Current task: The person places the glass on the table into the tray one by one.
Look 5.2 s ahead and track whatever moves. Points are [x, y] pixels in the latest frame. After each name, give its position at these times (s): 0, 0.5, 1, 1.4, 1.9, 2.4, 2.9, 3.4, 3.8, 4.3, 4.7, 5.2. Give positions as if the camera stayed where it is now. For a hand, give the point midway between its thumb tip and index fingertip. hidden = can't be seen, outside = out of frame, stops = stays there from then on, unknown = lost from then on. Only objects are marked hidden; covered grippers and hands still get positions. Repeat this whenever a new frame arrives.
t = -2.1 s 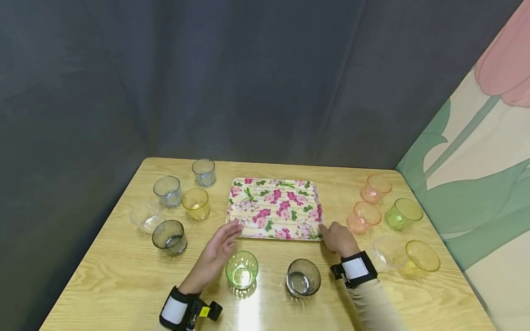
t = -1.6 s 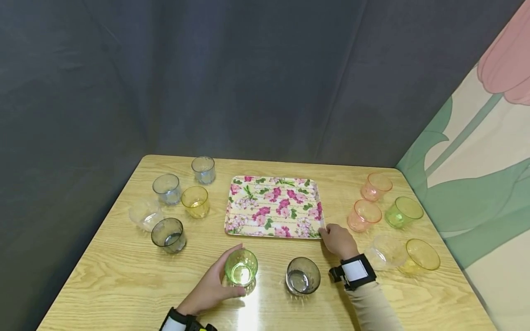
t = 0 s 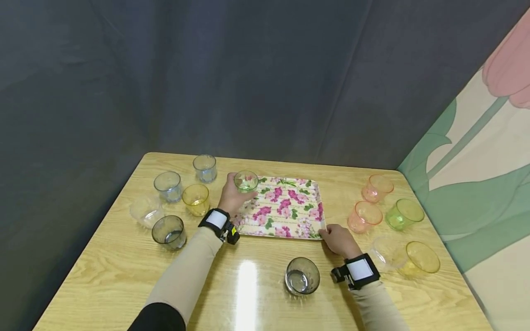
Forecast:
green glass: [246, 184] [245, 181] [245, 178] [243, 175] stops
smoky gray glass: [301, 277] [301, 277] [301, 277] [301, 277] [301, 277] [301, 277] [301, 277] [301, 277] [302, 277] [293, 261] [267, 221] [243, 200]
left hand: [254, 182] [253, 181] [251, 178] [249, 174] [244, 166] [259, 197] [295, 254] [308, 269] [311, 276] [301, 261] [275, 220] [252, 200]

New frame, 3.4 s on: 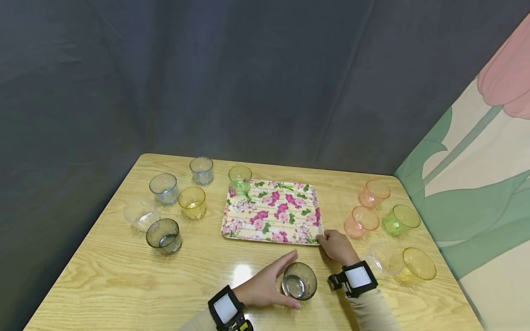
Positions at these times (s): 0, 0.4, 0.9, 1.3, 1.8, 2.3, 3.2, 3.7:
smoky gray glass: [299, 282] [299, 282] [290, 266] [264, 225] [240, 203] [239, 203] [237, 197] [237, 196]
left hand: [305, 275] [309, 282] [299, 267] [273, 225] [250, 203] [248, 203] [244, 197] [241, 193]

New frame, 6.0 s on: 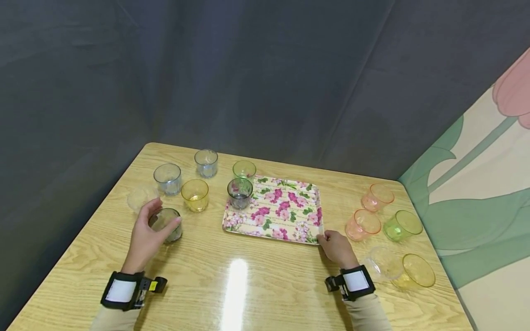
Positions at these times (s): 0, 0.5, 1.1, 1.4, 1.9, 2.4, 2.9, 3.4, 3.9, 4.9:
smoky gray glass: [167, 225] [167, 225] [168, 223] [185, 219] [227, 217] [235, 213] stops
left hand: [173, 209] [175, 220] [178, 221] [195, 218] [236, 216] [244, 212] [244, 212] [243, 212] [226, 203] [230, 219]

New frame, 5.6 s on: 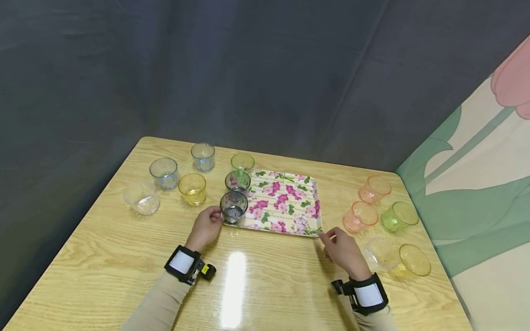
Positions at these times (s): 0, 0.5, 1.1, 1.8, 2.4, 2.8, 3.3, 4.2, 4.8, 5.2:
clear glass: [381, 255] [381, 255] [381, 255] [381, 255] [381, 255] [371, 252] [365, 250] [360, 249] [331, 206] [302, 186]
right hand: [328, 237] [369, 227] [388, 234] [391, 239] [382, 239] [378, 238] [379, 240] [369, 241] [337, 204] [307, 184]

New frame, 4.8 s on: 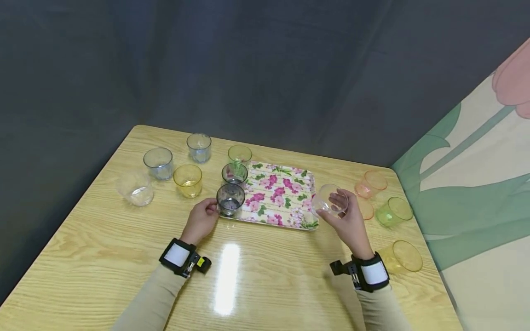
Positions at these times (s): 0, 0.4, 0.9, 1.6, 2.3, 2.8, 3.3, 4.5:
clear glass: [330, 200] [300, 180] [273, 167] [261, 169] stops
right hand: [335, 199] [305, 178] [279, 167] [270, 165] [268, 170] [268, 171] [284, 167] [433, 250]

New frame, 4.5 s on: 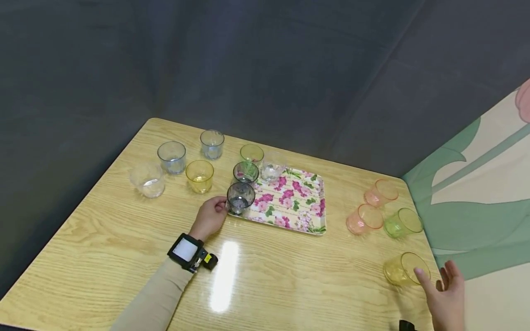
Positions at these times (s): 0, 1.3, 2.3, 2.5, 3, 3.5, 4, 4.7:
yellow glass: [407, 269] [404, 268] [342, 215] [329, 207] [295, 190] [276, 185] [273, 185] [270, 182]
right hand: [443, 264] [414, 268] [347, 216] [335, 208] [300, 192] [282, 186] [279, 186] [276, 184]

